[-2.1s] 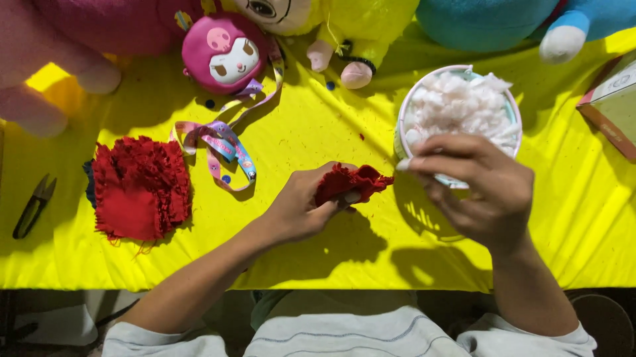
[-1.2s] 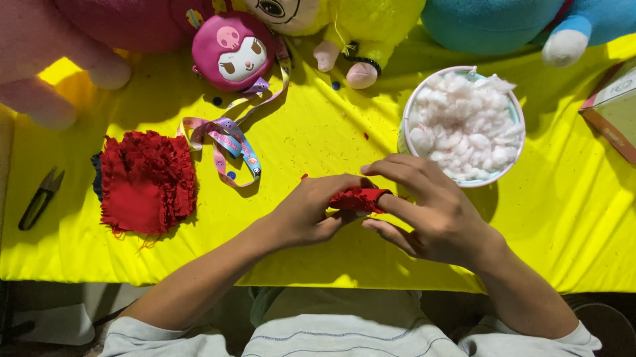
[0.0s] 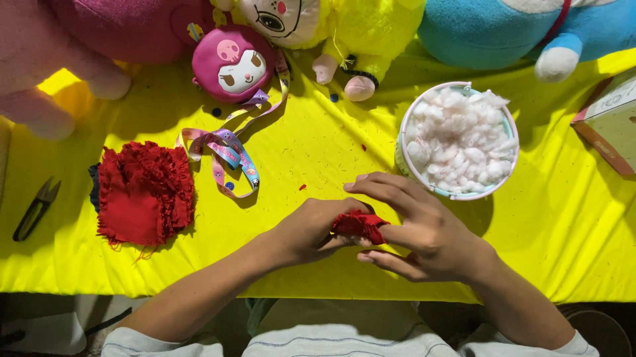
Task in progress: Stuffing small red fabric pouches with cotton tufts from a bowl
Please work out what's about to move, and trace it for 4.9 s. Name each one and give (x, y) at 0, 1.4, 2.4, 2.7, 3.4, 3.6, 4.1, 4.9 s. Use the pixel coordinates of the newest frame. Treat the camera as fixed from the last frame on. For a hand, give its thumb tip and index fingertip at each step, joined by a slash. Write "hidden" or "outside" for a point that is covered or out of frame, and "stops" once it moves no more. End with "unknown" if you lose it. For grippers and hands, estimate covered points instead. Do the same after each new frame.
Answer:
small red fabric pouch: (358, 226) (363, 205) stops
white cotton tuft: hidden hidden hidden hidden hidden hidden (472, 143) (401, 201)
left hand: (364, 240)/(369, 220) (367, 221)/(371, 208) (363, 219)/(365, 210) (363, 221)/(365, 211) (359, 221)/(365, 210) (360, 222)/(364, 210) (359, 221)/(362, 212) (351, 222)/(365, 196)
right hand: (361, 258)/(369, 236) (433, 162)/(429, 145) (426, 163)/(418, 146) (416, 165)/(417, 147) (445, 148)/(437, 137) (440, 159)/(430, 150) (474, 151)/(454, 118) (410, 209)/(406, 193)

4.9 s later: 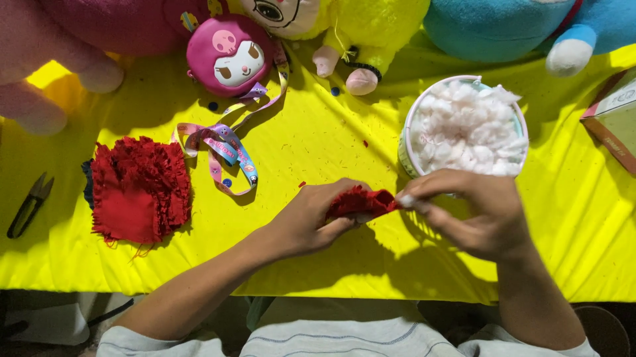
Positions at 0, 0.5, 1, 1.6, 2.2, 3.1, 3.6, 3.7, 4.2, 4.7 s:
white cotton tuft: (406, 201) (385, 199) hidden hidden hidden hidden hidden hidden hidden hidden
left hand: (353, 221)/(368, 194) (358, 215)/(371, 186) (366, 225)/(371, 189) (355, 224)/(370, 196) (350, 220)/(370, 195) (362, 220)/(369, 196) stops
right hand: (415, 209)/(412, 194) (388, 207)/(391, 196) (379, 228)/(382, 204) (379, 230)/(386, 211) (377, 232)/(386, 213) (448, 154)/(448, 140) (449, 150)/(451, 142) (449, 149)/(449, 139) (455, 148)/(449, 144) (449, 150)/(439, 144)

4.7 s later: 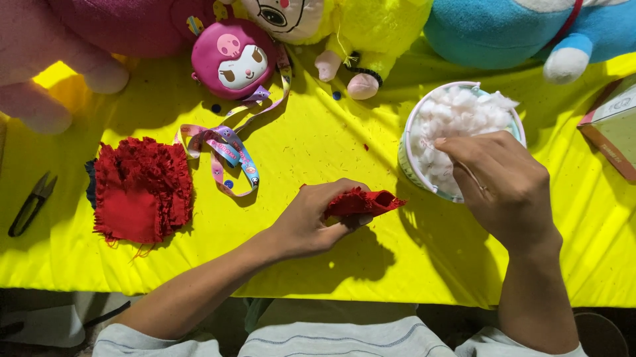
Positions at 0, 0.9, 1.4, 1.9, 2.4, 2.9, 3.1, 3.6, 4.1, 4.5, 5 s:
small red fabric pouch: (362, 203) (359, 204) (365, 209) (363, 214) (365, 218) (366, 221) (367, 218) (364, 215) (362, 204) stops
left hand: (366, 222)/(371, 198) (360, 222)/(374, 190) (357, 223)/(371, 198) (357, 226)/(372, 199) (359, 224)/(370, 203) (363, 225)/(373, 204) (363, 224)/(371, 203) (357, 220)/(372, 201) (349, 219)/(367, 192) stops
right hand: (449, 154)/(440, 148) (396, 206)/(387, 192) (378, 229)/(380, 206) (375, 233)/(380, 208) (376, 236)/(388, 216) (381, 229)/(393, 219) (376, 226)/(392, 214) (388, 223)/(394, 213) (455, 166)/(449, 141) (456, 155)/(453, 151) (440, 181)/(442, 169)

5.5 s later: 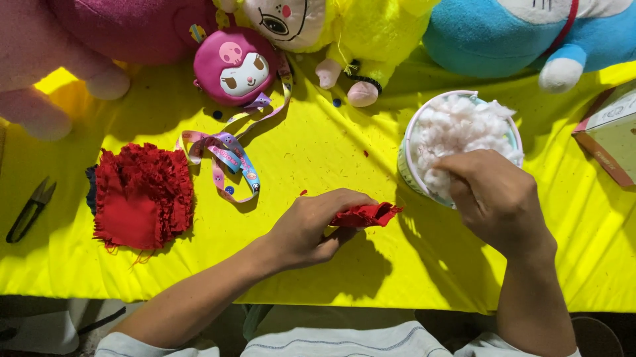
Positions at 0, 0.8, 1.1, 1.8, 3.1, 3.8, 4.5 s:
right hand: (454, 171)/(440, 168) (443, 168)/(442, 159) (440, 166)/(451, 160) (453, 156)/(445, 146) (436, 154)/(437, 144) (448, 156)/(452, 154) (459, 155)/(458, 152)

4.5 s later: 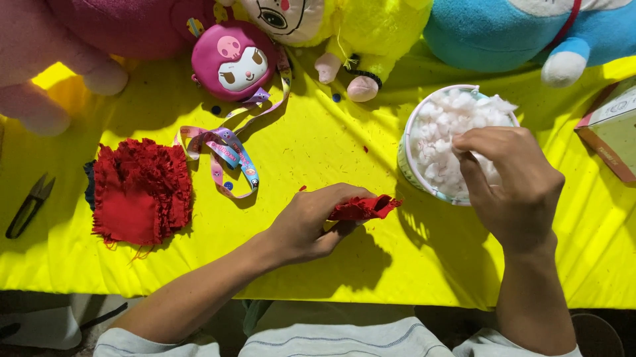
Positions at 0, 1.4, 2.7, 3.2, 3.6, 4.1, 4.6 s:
small red fabric pouch: (362, 208) (361, 207) (357, 209) (356, 220) (359, 218) (359, 220) (364, 223)
left hand: (354, 223)/(369, 198) (353, 223)/(369, 199) (359, 227)/(373, 196) (361, 234)/(377, 203) (359, 229)/(373, 199) (359, 227)/(371, 206) (363, 231)/(371, 207)
right hand: (459, 150)/(458, 147) (484, 144)/(473, 146) (394, 212)/(391, 222) (383, 220)/(382, 227) (372, 234)/(379, 226) (367, 238)/(374, 227) (368, 228)/(381, 224)

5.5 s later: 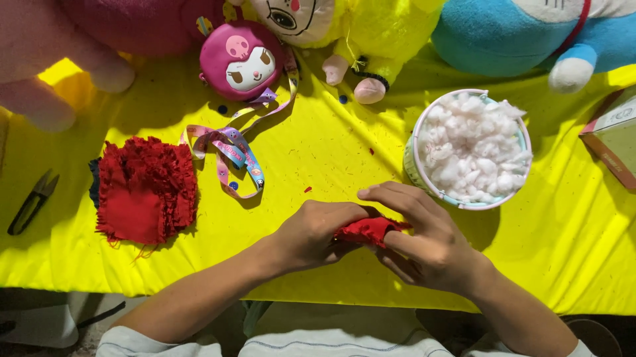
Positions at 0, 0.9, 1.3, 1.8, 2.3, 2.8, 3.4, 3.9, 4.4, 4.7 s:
small red fabric pouch: (368, 231) (369, 230) (378, 230) (372, 211) (370, 214) (363, 208) (365, 209) (366, 208) (363, 204) (362, 203)
left hand: (368, 240)/(375, 222) (362, 236)/(372, 221) (364, 235)/(386, 215) (363, 226)/(378, 203) (361, 228)/(377, 202) (358, 226)/(371, 199) (360, 226)/(374, 200) (360, 226)/(374, 200) (358, 221)/(370, 195) (365, 221)/(370, 194)
right hand: (367, 242)/(375, 237) (372, 233)/(380, 232) (391, 264)/(417, 244) outside (513, 332)/(502, 332) (445, 151)/(453, 127) (439, 176)/(461, 177) (454, 164)/(449, 165) (445, 167)/(451, 160) (448, 173)/(444, 168)

